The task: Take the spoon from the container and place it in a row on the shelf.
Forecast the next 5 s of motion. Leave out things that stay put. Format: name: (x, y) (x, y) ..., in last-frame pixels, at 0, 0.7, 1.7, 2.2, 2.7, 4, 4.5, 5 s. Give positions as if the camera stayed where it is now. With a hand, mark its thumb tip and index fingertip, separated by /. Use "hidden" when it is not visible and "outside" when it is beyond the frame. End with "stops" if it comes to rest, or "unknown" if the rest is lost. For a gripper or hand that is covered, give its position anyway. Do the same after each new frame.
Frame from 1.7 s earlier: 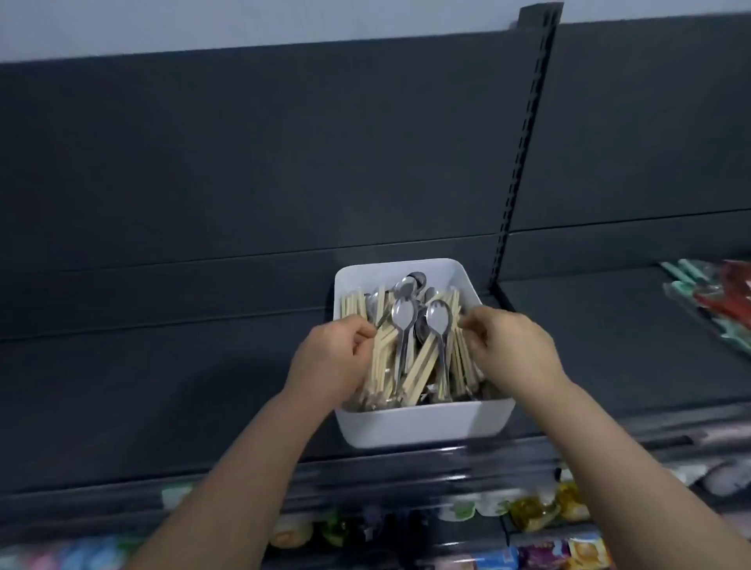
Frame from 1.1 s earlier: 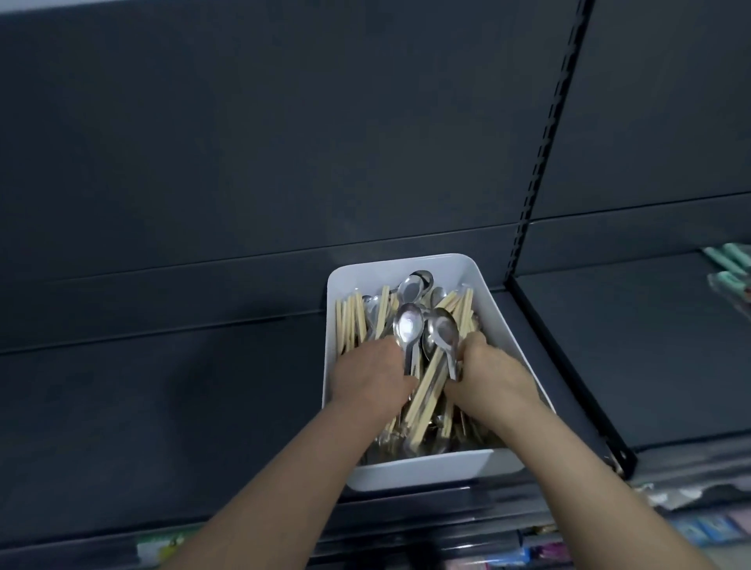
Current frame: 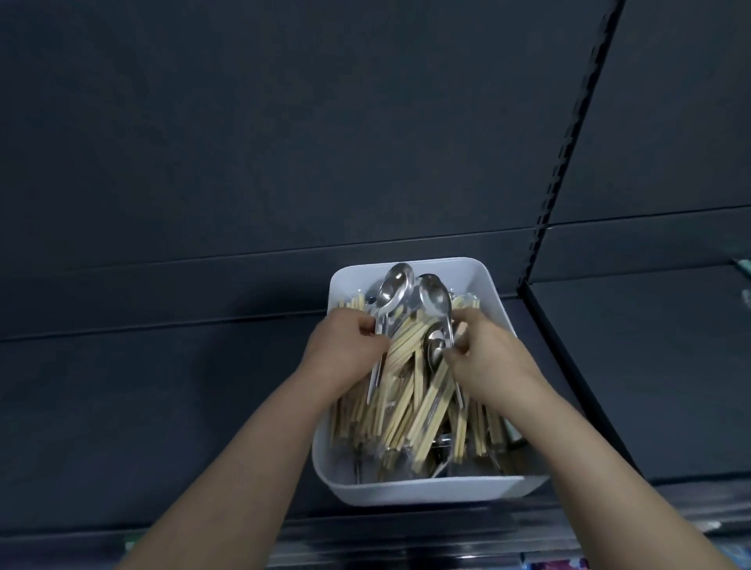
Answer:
two metal spoons: (385, 315) outside outside outside stops
metal spoon: (446, 323) (7, 450) outside outside stops
wrapped chopstick pair: hidden hidden hidden hidden hidden hidden (419, 360) (247, 338)
bunch of wrapped chopsticks: hidden hidden hidden hidden hidden hidden (482, 351) (283, 355)
left hand: (382, 339)/(378, 349) outside outside outside (34, 476)/(44, 472) (411, 376)/(402, 376) (414, 373)/(415, 366) (250, 357)/(258, 352)
right hand: (449, 340)/(447, 309) outside outside outside (87, 495)/(114, 485) (476, 370)/(481, 365) (488, 366)/(491, 364) (299, 344)/(301, 334)

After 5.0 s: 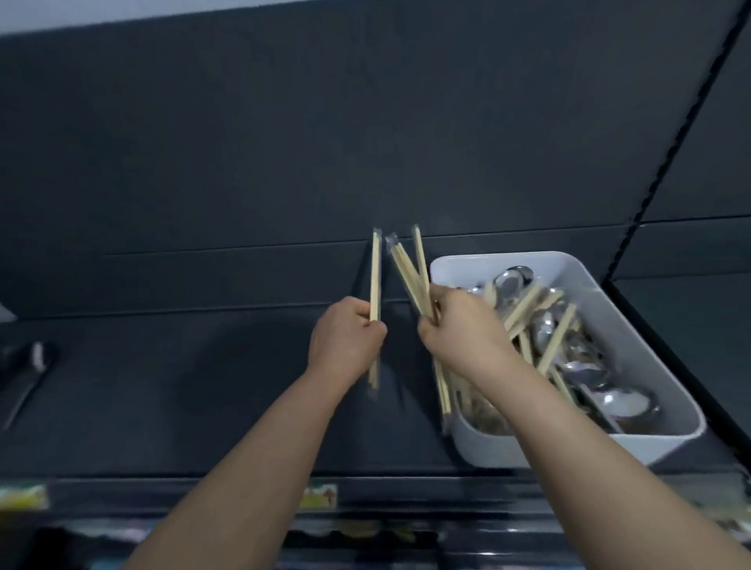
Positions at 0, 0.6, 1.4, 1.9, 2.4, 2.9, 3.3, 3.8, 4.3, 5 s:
wrapped chopstick pair: (375, 308) (250, 379) (258, 374) stops
bunch of wrapped chopsticks: (427, 317) (281, 370) (314, 371) stops
bunch of wrapped chopsticks: hidden hidden hidden hidden (484, 348) (463, 302) (291, 383) (285, 366) stops
wrapped chopstick pair: hidden hidden (530, 365) (530, 365) (576, 350) (526, 316) (352, 376) (340, 372) stops
left hand: (375, 325)/(381, 322) (252, 381)/(249, 378) (459, 331)/(471, 336) (483, 340)/(472, 333) (482, 335)/(479, 338) (461, 308)/(449, 319) (284, 389)/(280, 398) (338, 330)/(345, 326) (477, 332)/(485, 345) (482, 327)/(482, 336)
right hand: (426, 313)/(423, 307) (300, 361)/(310, 370) (554, 358)/(538, 357) (560, 351)/(559, 351) (559, 340)/(582, 317) (512, 296)/(525, 263) (339, 361)/(354, 347) (394, 335)/(378, 324) (581, 363)/(563, 362) (538, 352)/(542, 328)

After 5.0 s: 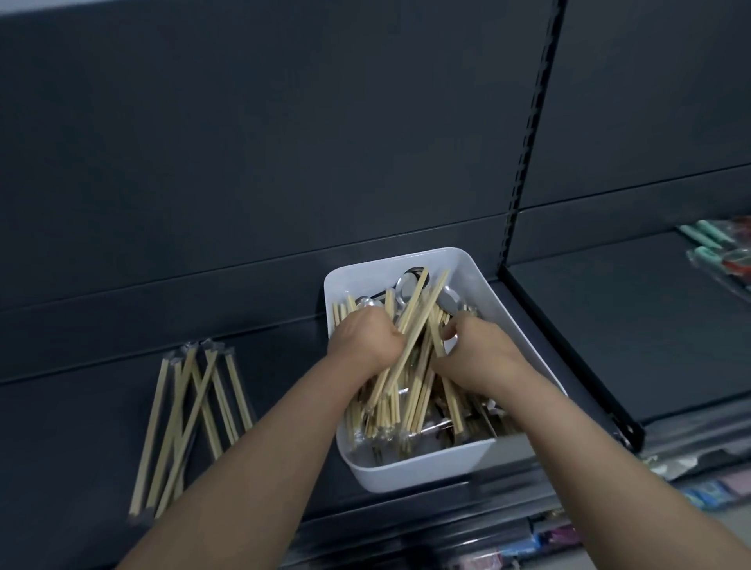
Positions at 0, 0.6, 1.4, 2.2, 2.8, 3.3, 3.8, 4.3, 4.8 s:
bunch of wrapped chopsticks: (405, 336) (303, 291) (199, 426) stops
wrapped chopstick pair: (445, 370) (359, 317) (261, 411) stops
metal spoon bunch: hidden hidden hidden hidden hidden hidden (453, 372) (213, 352) outside
metal spoon: hidden hidden hidden (467, 368) (505, 329) (492, 328) (504, 319) (281, 345) outside
left hand: (385, 337)/(382, 349) (310, 305)/(298, 328) (206, 386)/(214, 387) (393, 343)/(405, 349) (418, 333)/(431, 349) (445, 379)/(425, 381) (457, 385)/(441, 387) (228, 359)/(234, 372) outside
right hand: (439, 356)/(443, 329) (349, 322)/(355, 289) (264, 379)/(261, 376) (465, 369)/(470, 363) (518, 337)/(501, 328) (516, 339)/(491, 332) (525, 326)/(503, 311) (301, 347)/(280, 340) outside

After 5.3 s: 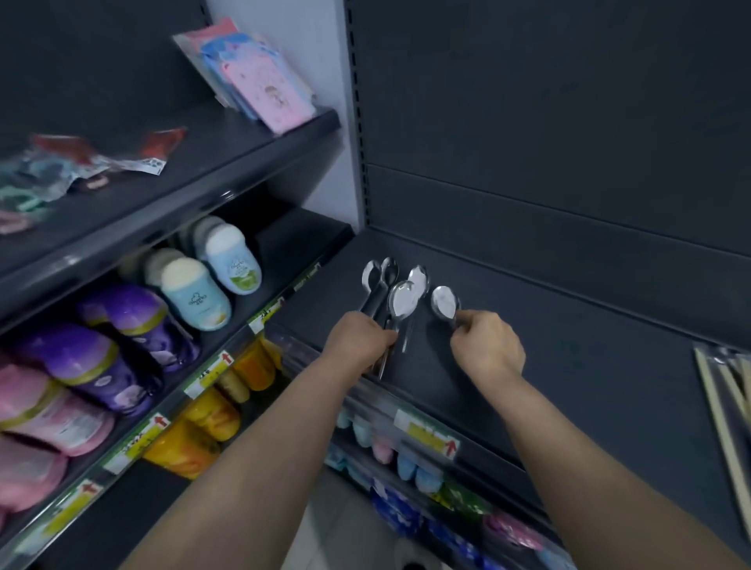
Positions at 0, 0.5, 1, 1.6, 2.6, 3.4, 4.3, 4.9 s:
metal spoon bunch: (393, 324) (398, 298) (393, 294) stops
metal spoon: (454, 322) (428, 305) (432, 299) stops
left hand: (393, 333)/(382, 346) (397, 301)/(384, 304) (473, 307)/(475, 309) outside outside outside outside outside
right hand: (476, 335)/(453, 325) (433, 297)/(435, 305) (507, 336)/(494, 335) outside outside outside outside outside

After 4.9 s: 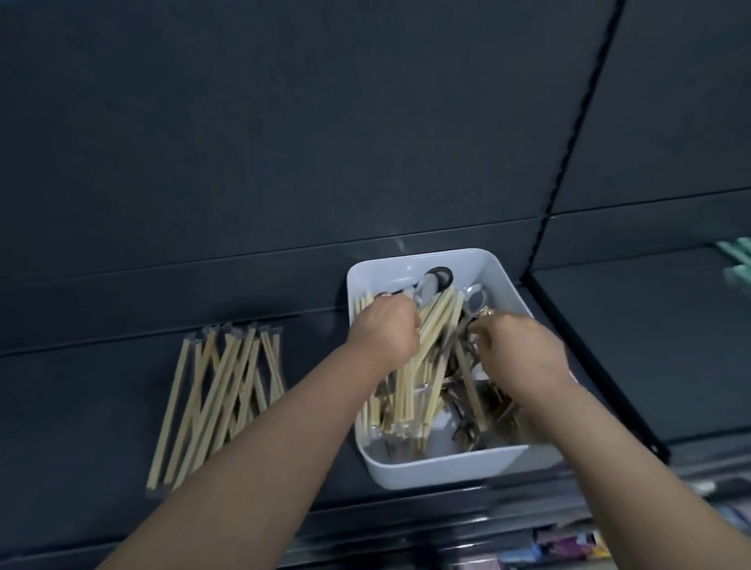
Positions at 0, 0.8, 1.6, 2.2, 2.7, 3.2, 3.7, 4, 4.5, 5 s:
metal spoon: (422, 296) (420, 294) outside outside outside stops
metal spoon: (472, 311) (479, 300) (63, 401) outside stops
wrapped chopstick pair: hidden hidden hidden hidden hidden hidden hidden (438, 378) (327, 289) (238, 432)
wrapped chopstick pair: hidden hidden hidden hidden hidden hidden (444, 358) (478, 347) (381, 332) (285, 383)
left hand: (398, 331)/(409, 340) (429, 321)/(411, 339) outside outside (127, 367)/(141, 372) (392, 330)/(394, 337) (403, 334)/(398, 344) (438, 342)/(410, 343) (329, 301)/(334, 320) (219, 370)/(226, 354)
right hand: (486, 336)/(469, 336) (474, 336)/(473, 322) (57, 421)/(52, 402) outside (197, 353)/(204, 350) (501, 346)/(483, 341) (450, 324)/(459, 313) (476, 311)/(486, 293) (366, 291)/(371, 272) (264, 345)/(271, 338)

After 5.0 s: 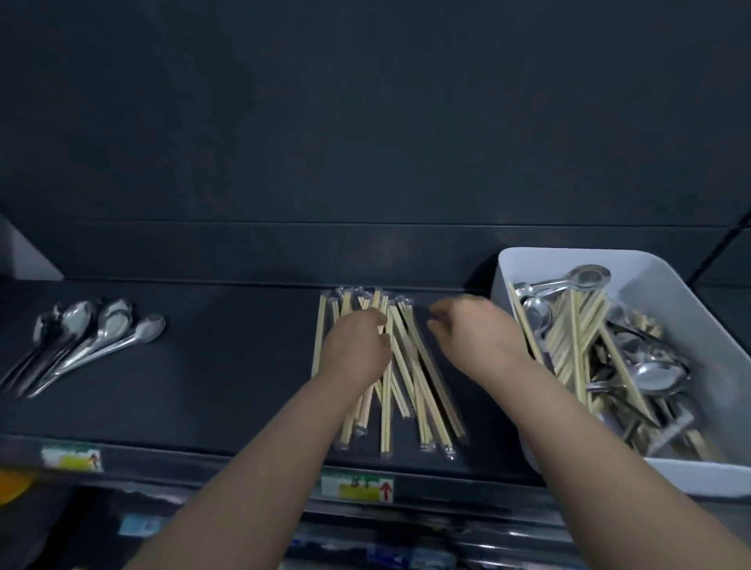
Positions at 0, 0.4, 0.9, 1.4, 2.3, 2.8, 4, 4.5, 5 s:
bunch of wrapped chopsticks: hidden hidden hidden (551, 352) (400, 335) (385, 364) stops
wrapped chopstick pair: hidden hidden (625, 369) (615, 371) (474, 344) (440, 346) stops
wrapped chopstick pair: hidden hidden hidden hidden hidden hidden (561, 298) (560, 298) (562, 336)
wrapped chopstick pair: hidden hidden hidden hidden hidden hidden hidden (573, 358) (630, 324)
left hand: (380, 329)/(382, 316) (529, 307)/(549, 301) (549, 332)/(547, 313) (582, 343)/(567, 330) (403, 321)/(404, 329) (405, 309)/(414, 306) (586, 343)/(576, 336) (560, 312)/(543, 324) (563, 341)/(558, 328)
right hand: (432, 313)/(432, 308) (636, 339)/(616, 338) (650, 322)/(627, 324) (611, 365)/(618, 345) (476, 325)/(473, 295) (466, 331)/(450, 322) (693, 342)/(667, 334) (585, 333)/(599, 309) (644, 308)/(643, 296)

